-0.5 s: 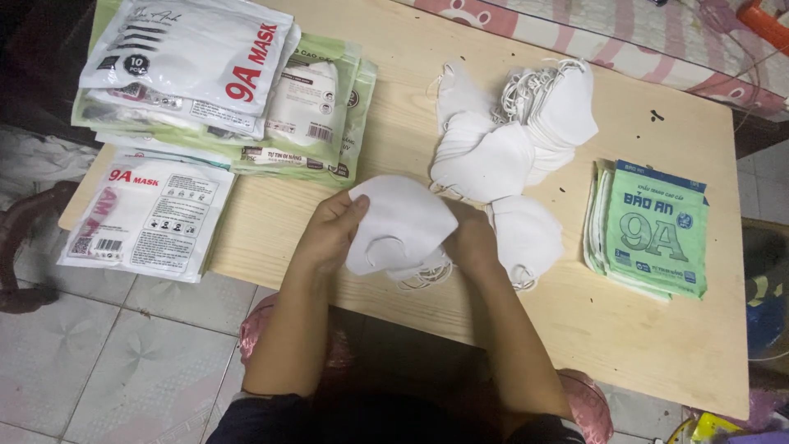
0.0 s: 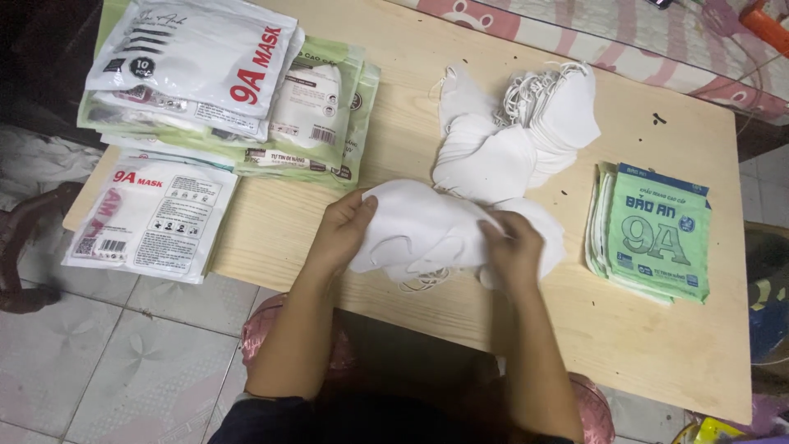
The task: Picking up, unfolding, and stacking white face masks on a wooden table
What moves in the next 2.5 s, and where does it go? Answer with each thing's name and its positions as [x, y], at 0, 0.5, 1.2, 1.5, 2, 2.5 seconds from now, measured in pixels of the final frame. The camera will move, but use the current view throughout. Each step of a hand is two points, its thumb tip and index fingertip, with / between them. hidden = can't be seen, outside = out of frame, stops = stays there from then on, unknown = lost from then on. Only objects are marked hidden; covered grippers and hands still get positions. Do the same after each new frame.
bunch of white face masks: [417, 227] [439, 255] [429, 251] [434, 261] [415, 248] [390, 213]
left hand: [370, 199]/[383, 194] [399, 218]/[416, 220] [409, 225]/[424, 232] [404, 220]/[415, 228] [401, 220]/[412, 226] [351, 183]/[365, 180]
right hand: [476, 224]/[484, 213] [493, 241]/[500, 225] [472, 236]/[476, 230] [480, 238]/[484, 231] [458, 224]/[459, 221] [440, 232]/[449, 207]

